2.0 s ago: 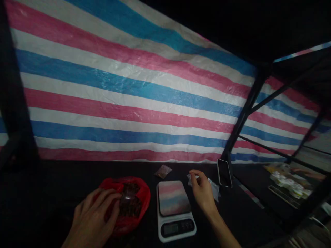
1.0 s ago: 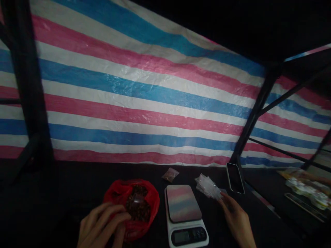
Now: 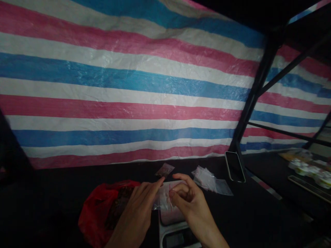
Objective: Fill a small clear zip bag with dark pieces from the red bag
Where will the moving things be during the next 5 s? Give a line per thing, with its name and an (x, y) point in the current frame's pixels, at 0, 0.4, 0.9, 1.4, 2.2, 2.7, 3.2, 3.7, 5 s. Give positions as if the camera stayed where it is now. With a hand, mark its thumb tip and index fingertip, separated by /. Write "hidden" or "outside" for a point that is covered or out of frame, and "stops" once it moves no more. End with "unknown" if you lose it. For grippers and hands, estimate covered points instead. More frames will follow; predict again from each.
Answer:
small clear zip bag: (163, 198) (164, 199) (164, 205) (163, 219) (107, 211) (77, 206) (99, 192) (115, 199) hidden
small clear plastic scoop cup: (123, 204) (123, 204) (123, 204) (123, 204) hidden hidden (121, 181) (118, 189) hidden
left hand: (146, 201)/(164, 182) (158, 208)/(164, 176) (158, 216)/(169, 188) (165, 214)/(165, 210) unknown
right hand: (167, 190)/(171, 178) (163, 191)/(166, 175) (165, 203)/(166, 181) (172, 205)/(167, 187) (132, 196)/(125, 196) (119, 205)/(103, 206) (123, 185)/(121, 177) (124, 192)/(109, 183) (133, 204)/(113, 210)

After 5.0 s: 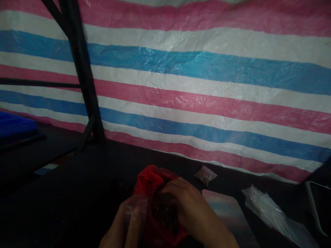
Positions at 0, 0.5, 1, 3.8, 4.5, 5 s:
small clear zip bag: hidden (132, 207) (132, 198) hidden (144, 205) (143, 207)
right hand: (178, 201)/(159, 197) (175, 200)/(158, 193) (168, 200)/(155, 189) (169, 196)/(159, 184) (173, 190)/(158, 178) (174, 204)/(156, 195)

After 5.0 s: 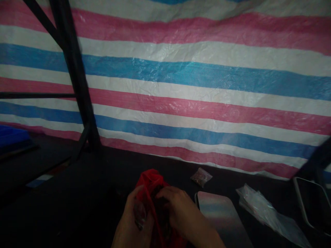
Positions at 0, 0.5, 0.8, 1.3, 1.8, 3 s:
small clear zip bag: (140, 214) (139, 214) (139, 216) (130, 211) (145, 208) (154, 202)
small clear plastic scoop cup: (157, 193) (153, 198) (147, 200) (161, 198) hidden hidden
left hand: (152, 205)/(144, 188) (149, 203)/(141, 186) (148, 204)/(140, 187) (143, 196)/(130, 182) (151, 202)/(133, 179) (158, 190)/(158, 191)
right hand: (170, 208)/(153, 200) (160, 203)/(148, 193) (154, 208)/(133, 205) (170, 197)/(151, 191) (157, 195)/(153, 198) (163, 187)/(162, 177)

